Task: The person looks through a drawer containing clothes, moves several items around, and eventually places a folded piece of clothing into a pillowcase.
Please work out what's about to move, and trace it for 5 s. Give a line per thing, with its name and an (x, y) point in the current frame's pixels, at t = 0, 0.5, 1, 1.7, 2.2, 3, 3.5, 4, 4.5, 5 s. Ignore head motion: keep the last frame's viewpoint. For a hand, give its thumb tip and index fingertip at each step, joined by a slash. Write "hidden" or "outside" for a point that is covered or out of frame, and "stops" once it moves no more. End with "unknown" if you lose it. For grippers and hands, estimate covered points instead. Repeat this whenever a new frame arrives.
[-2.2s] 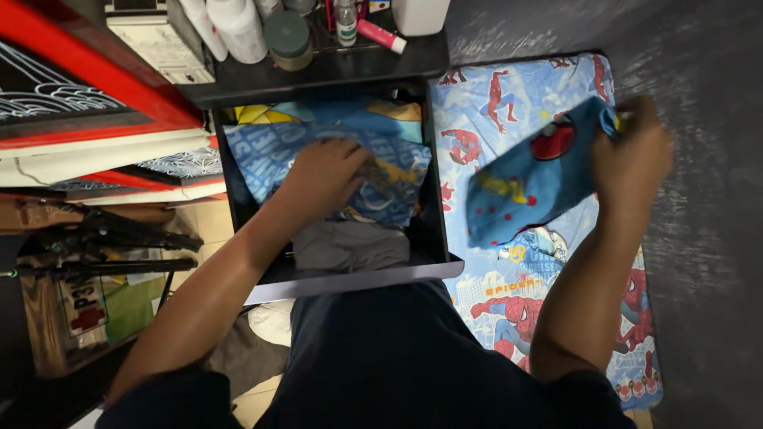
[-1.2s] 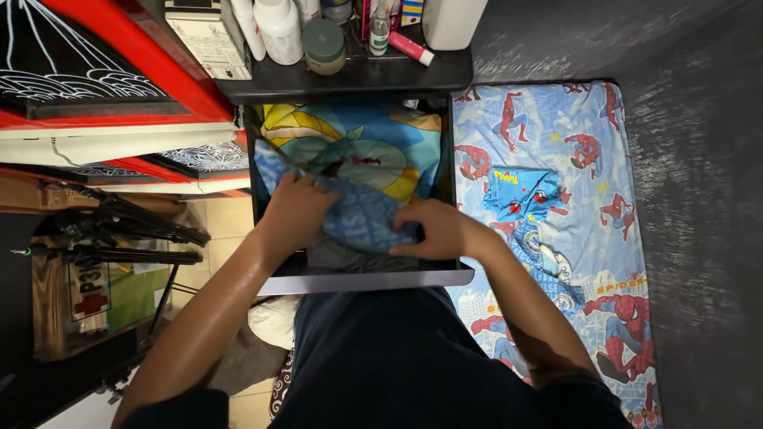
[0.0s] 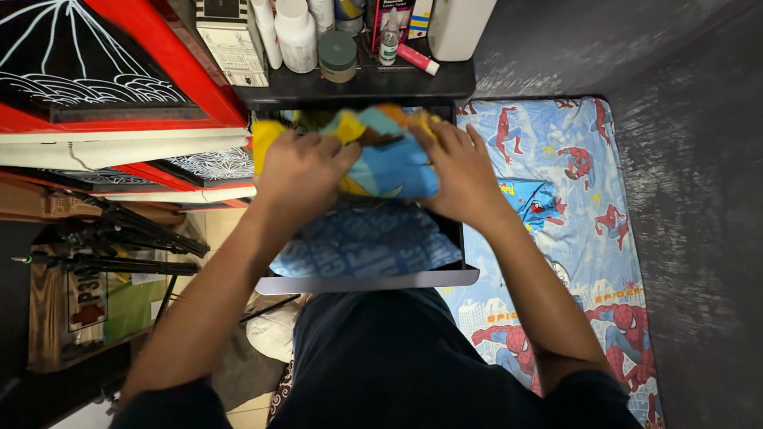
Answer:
folded blue lettered sheet: (364, 242) (364, 242) (364, 242) (364, 242) (364, 242) (364, 242) (364, 242) (364, 242) (307, 244) (337, 249)
yellow and blue Squirtle sheet: (364, 155) (369, 187) (360, 202) (376, 192) (399, 199) (346, 156) (347, 157) (329, 138) (340, 145) (301, 148)
left hand: (336, 174)/(352, 150) (322, 220)/(344, 186) (320, 202)/(332, 181) (355, 227)/(372, 174) (356, 213)/(334, 166) (319, 170)/(325, 158) (314, 153)/(334, 136) (296, 128)/(308, 106) (309, 186)/(311, 126) (368, 283)/(356, 210)
right hand: (416, 192)/(410, 127) (425, 209)/(393, 169) (407, 221)/(403, 195) (409, 176)/(395, 165) (451, 151)/(405, 147) (386, 181)/(377, 122) (375, 141)/(371, 127) (357, 162)/(361, 111) (349, 247)/(375, 209) (382, 208)/(386, 176)

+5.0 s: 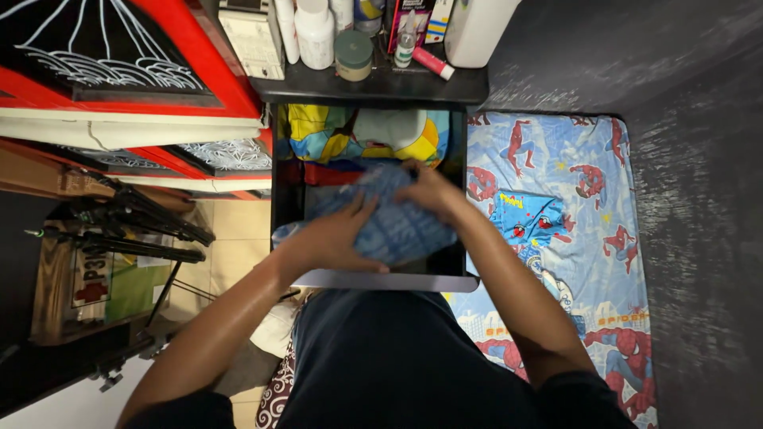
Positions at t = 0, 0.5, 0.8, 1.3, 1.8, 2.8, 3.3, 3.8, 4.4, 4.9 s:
folded blue lettered sheet: (379, 219) (401, 188) (418, 204) hidden hidden (434, 214) (411, 174) (386, 157) (376, 159) (377, 149)
grey cloth: hidden (386, 258) (386, 258) (386, 258) (386, 258) (386, 258) (386, 258) (386, 258) (386, 258) (363, 250)
left hand: (380, 274)/(373, 201) (347, 171)/(363, 133) (349, 173)/(361, 130) (428, 228)/(436, 140) (409, 181)/(408, 123) (356, 176)/(360, 153) (328, 132)/(331, 103) (395, 164)/(378, 121) (382, 137)/(370, 111) (381, 122)/(358, 109)
right hand: (398, 202)/(403, 170) (428, 156)/(433, 128) (398, 234)/(399, 200) (418, 182)/(429, 147) (455, 181)/(520, 117) (481, 200)/(487, 179) (441, 157)/(468, 148) (419, 149)/(445, 121) (396, 158)/(387, 125) (352, 241)/(355, 210)

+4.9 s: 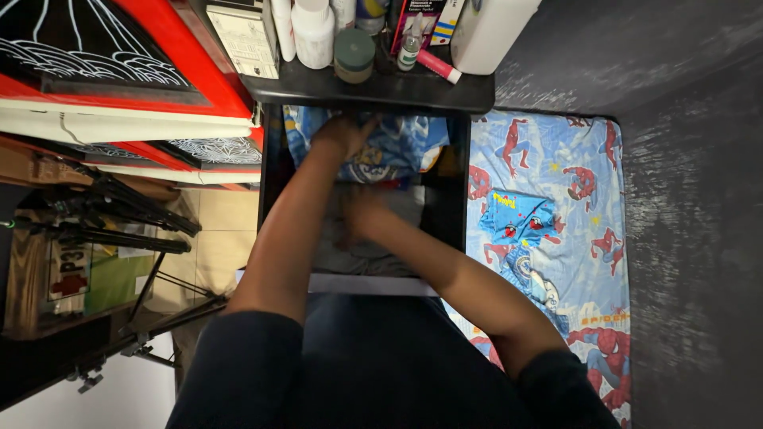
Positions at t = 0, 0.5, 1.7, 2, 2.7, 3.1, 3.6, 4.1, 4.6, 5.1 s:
grey cloth: (355, 248) (395, 218) (387, 218) (373, 258) (363, 239) hidden hidden hidden hidden hidden
black drawer with lavender front: (364, 203) (364, 203) (364, 203) (364, 203) (366, 195) (355, 140) (368, 139) (381, 141) stops
left hand: (379, 118)/(356, 104) (376, 147)/(368, 130) (366, 226)/(381, 193) (370, 253)/(359, 248) (336, 272)/(346, 243) (325, 166)/(324, 164) (347, 169)/(329, 136) (312, 166)/(309, 161) (281, 177)/(283, 172) (311, 213)/(312, 211)
right hand: (346, 237)/(349, 206) (383, 180)/(384, 177) (408, 205)/(393, 185) (381, 276)/(371, 255) (391, 275)/(388, 257) (393, 173)/(388, 164) (371, 160)/(374, 138) (356, 159)/(365, 147) (288, 159)/(288, 135) (361, 226)/(361, 215)

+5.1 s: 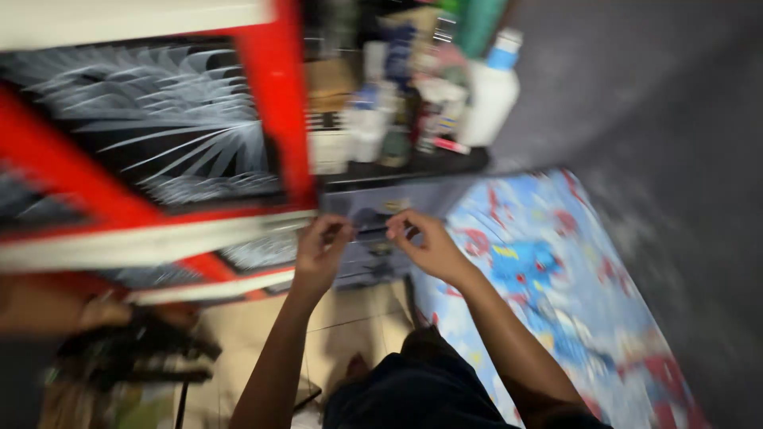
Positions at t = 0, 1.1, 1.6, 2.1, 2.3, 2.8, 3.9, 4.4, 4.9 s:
blue Chelsea pillowcase: (560, 334) (560, 334) (560, 334) (560, 334) (560, 334) (634, 417) outside outside hidden
left hand: (348, 230)/(349, 229) (553, 406)/(551, 407) outside (572, 394)/(564, 388) (603, 398)/(621, 397) (620, 419)/(625, 427) outside unknown
right hand: (391, 235)/(390, 227) outside outside outside (639, 428)/(644, 428) outside outside unknown

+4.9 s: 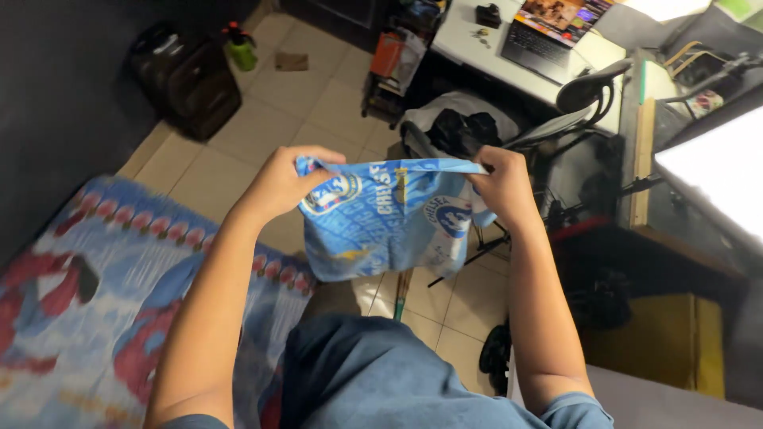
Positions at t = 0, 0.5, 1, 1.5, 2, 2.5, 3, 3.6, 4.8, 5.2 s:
blue Chelsea pillowcase: (387, 214) (393, 122) (495, 28) outside outside outside outside outside outside outside
left hand: (334, 175)/(337, 156) (360, 138)/(349, 129) (440, 94)/(444, 96) (512, 14)/(507, 29) (503, 22)/(509, 33) (487, 63)/(483, 65) outside/(555, 7) (527, 20)/(519, 33) outside/(519, 9) (505, 9)/(511, 14)
right hand: (464, 171)/(476, 171) (425, 148)/(432, 152) (522, 81)/(516, 92) (483, 37)/(485, 39) (535, 55)/(529, 55) (577, 47)/(586, 59) (532, 28)/(533, 39) (547, 19)/(570, 24) (518, 17)/(521, 28) (536, 38)/(538, 46)

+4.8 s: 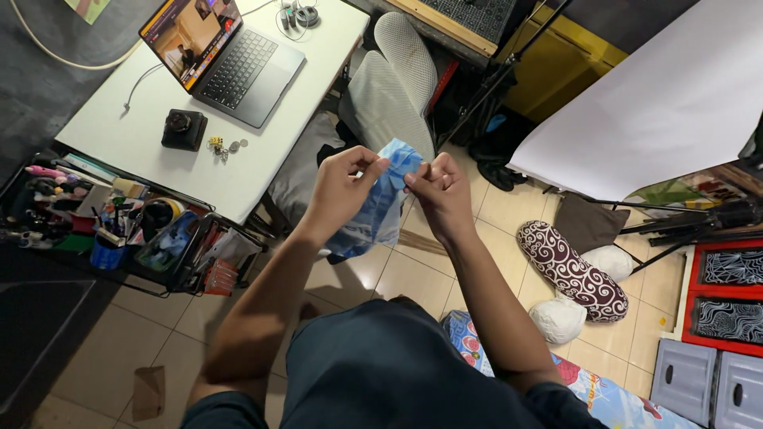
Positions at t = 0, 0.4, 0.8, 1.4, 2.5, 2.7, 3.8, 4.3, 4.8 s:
blue Chelsea pillowcase: (379, 200) (361, 176) (381, 213) (251, 215) (261, 198) (248, 202) (363, 201) (331, 180) (330, 184)
white pillow: (300, 167) (300, 167) (300, 167) (300, 167) (268, 80) (222, 8) (333, 326) (377, 284) (387, 292)
left hand: (386, 160)/(383, 165) (280, 142)/(292, 136) (324, 180)/(319, 177) (197, 211)/(216, 220) (212, 191)/(234, 190) (176, 202)/(193, 192) (334, 229)/(324, 179) (255, 172)/(256, 148) (237, 181)/(230, 165)
right hand: (411, 177)/(435, 181) (458, 166)/(477, 169) (453, 164)/(462, 165) (343, 194)/(345, 197) (341, 183)/(344, 183) (352, 155)/(351, 158) (393, 193)/(390, 197) (434, 165)/(429, 164) (453, 164)/(444, 171)

